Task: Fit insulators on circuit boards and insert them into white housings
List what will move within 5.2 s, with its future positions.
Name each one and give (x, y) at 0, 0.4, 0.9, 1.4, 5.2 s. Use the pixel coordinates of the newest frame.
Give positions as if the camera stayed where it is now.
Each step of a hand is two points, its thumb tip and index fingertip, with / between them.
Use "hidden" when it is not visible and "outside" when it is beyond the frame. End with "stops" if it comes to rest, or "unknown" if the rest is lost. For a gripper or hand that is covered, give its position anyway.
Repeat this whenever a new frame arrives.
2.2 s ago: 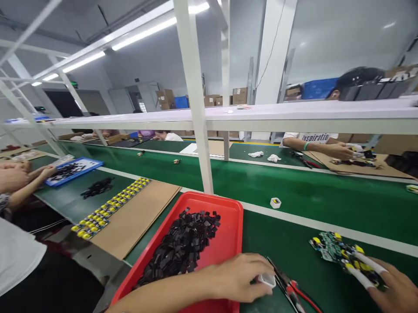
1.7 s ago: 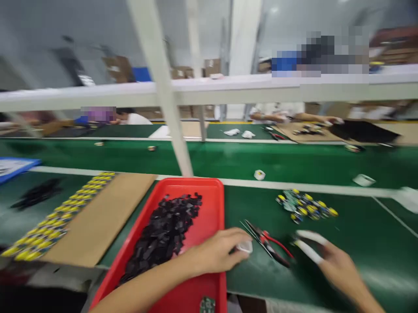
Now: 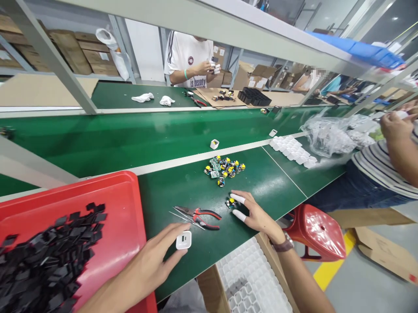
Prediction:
white charger housing: (184, 240) (179, 248) (176, 264) (178, 264) (302, 131)
circuit board with yellow transformer: (231, 203) (206, 243) (195, 251) (194, 250) (198, 138)
left hand: (183, 245)/(192, 227) (185, 246)/(190, 223) (186, 253)/(193, 231) (185, 256)/(193, 233) unknown
right hand: (235, 210)/(231, 196) (219, 246)/(212, 234) (207, 255)/(200, 246) (209, 254)/(197, 246) (261, 152)/(263, 150)

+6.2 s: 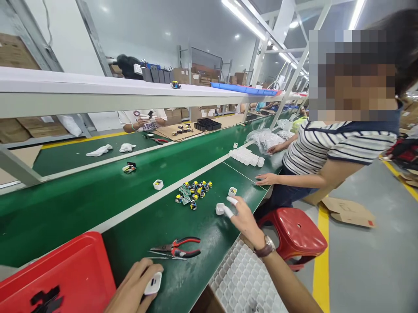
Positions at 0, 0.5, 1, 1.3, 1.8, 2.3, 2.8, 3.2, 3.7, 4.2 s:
white charger housing: (185, 251) (156, 280) stops
white charger housing: (233, 191) (233, 191) (234, 190) (224, 185) (204, 217) (198, 221) (200, 226) (201, 227) (202, 253) (167, 270)
circuit board with yellow transformer: (233, 190) (233, 190) (227, 187) (224, 184) (203, 217) (199, 220) (203, 227) (204, 227) (195, 242) (183, 260)
red-handled needle-nose pliers: (176, 250) (179, 244) (205, 235) (247, 229) (235, 232) (235, 234) (229, 235) (231, 233) (231, 254) (223, 261)
right hand: (225, 211)/(223, 202) (180, 253)/(184, 239) (217, 247)/(213, 235) (242, 230)/(239, 235) (244, 239)/(228, 228) (240, 239)/(228, 234) (249, 245)/(229, 236) (251, 241)/(234, 237) (252, 260)/(231, 258) (245, 259)/(224, 261)

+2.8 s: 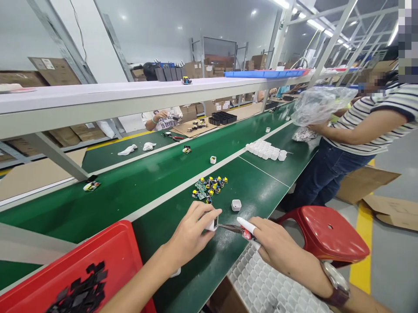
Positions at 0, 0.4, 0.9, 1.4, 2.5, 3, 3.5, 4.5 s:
white charger housing: (212, 223) (214, 224) (215, 249) (181, 262) (148, 284) (154, 285) (160, 286) (178, 284)
circuit board with yellow transformer: (216, 223) (218, 223) (209, 237) (198, 253) (166, 271) (170, 272) (174, 273) (193, 279)
red-handled needle-nose pliers: (244, 231) (246, 229) (246, 250) (238, 256) (201, 245) (206, 242) stops
left hand: (212, 224)/(224, 213) (215, 221)/(226, 213) (223, 245)/(222, 237) (188, 259)/(191, 244) (164, 281)/(168, 268) unknown
right hand: (265, 244)/(243, 233) (268, 240)/(249, 234) (268, 260)/(246, 255) (260, 258)/(238, 257) (191, 256)/(191, 233) (185, 257)/(175, 246) (186, 269)/(175, 261) (208, 290)/(197, 273)

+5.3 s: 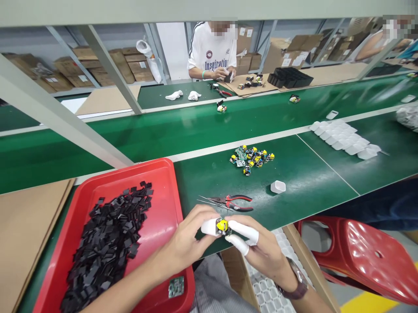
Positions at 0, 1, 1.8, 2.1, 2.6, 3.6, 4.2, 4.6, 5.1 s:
white charger housing: (203, 210) (203, 210) (203, 210) (203, 210) (203, 210) (204, 211) (197, 204) (201, 203) (213, 210)
white charger housing: (210, 227) (214, 231) (228, 233) (225, 175) (230, 165) (204, 128) stops
circuit board with yellow transformer: (222, 227) (227, 230) (231, 231) (217, 174) (213, 159) (204, 127) stops
circuit board with yellow transformer: hidden hidden hidden hidden hidden (241, 183) (243, 185) (242, 190) (224, 211)
left hand: (217, 233)/(222, 221) (217, 234)/(224, 221) (223, 239)/(231, 230) (214, 185)/(216, 184) (219, 170)/(216, 174) (204, 216)/(211, 212) (201, 211)/(207, 193) (207, 209)/(207, 194) (215, 214)/(220, 202)
right hand: (234, 238)/(229, 224) (234, 240)/(230, 226) (226, 237)/(225, 212) (239, 208)/(235, 194) (265, 193)/(271, 177) (246, 182)/(240, 178) (242, 190)/(241, 173) (246, 197)/(242, 185) (233, 222)/(230, 208)

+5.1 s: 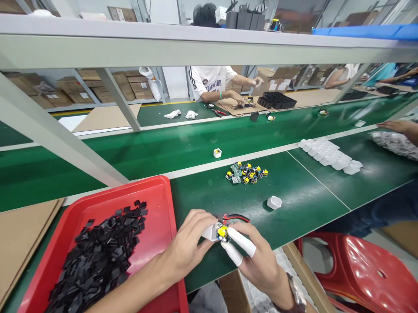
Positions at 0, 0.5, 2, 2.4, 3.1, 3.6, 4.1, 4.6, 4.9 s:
white charger housing: (212, 232) (210, 236) (223, 241) (235, 247) (233, 237) (242, 220) (255, 216) (180, 157) (202, 145)
white charger housing: (274, 203) (274, 203) (274, 203) (274, 203) (274, 203) (274, 203) (274, 203) (273, 196) (225, 195)
circuit board with yellow transformer: hidden hidden hidden (246, 244) (237, 233) (246, 225) (259, 213) (180, 156) (202, 144)
left hand: (214, 236)/(219, 224) (214, 238)/(222, 227) (219, 242)/(228, 234) (222, 248)/(231, 242) (220, 251)/(225, 246) (222, 221)/(227, 229) (227, 242)/(233, 226) (187, 162)/(182, 154) (224, 205)/(231, 186)
right hand: (233, 244)/(229, 230) (233, 246)/(228, 231) (231, 251)/(227, 237) (227, 248)/(224, 226) (250, 229)/(245, 219) (250, 233)/(247, 218) (244, 245)/(240, 230) (270, 199)/(269, 189) (227, 199)/(226, 184)

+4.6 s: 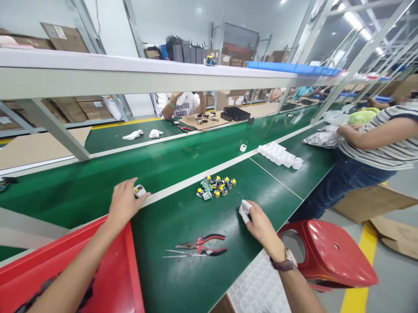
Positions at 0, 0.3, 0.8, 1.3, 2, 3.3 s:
white charger housing: (139, 191) (145, 186) stops
white charger housing: (245, 209) (197, 222) (168, 248) (181, 271) (184, 276) hidden
circuit board with yellow transformer: (138, 190) (145, 184) stops
circuit board with yellow transformer: hidden hidden (214, 214) (222, 221) (196, 273) hidden
left hand: (151, 192)/(145, 184) (197, 233)/(202, 210) (174, 254)/(174, 238) (186, 279)/(188, 255) (186, 281)/(189, 266) unknown
right hand: (242, 213)/(240, 202) (199, 226)/(196, 208) (217, 218)/(212, 203) (227, 226)/(220, 213) (209, 287)/(198, 273) (219, 264)/(217, 238)

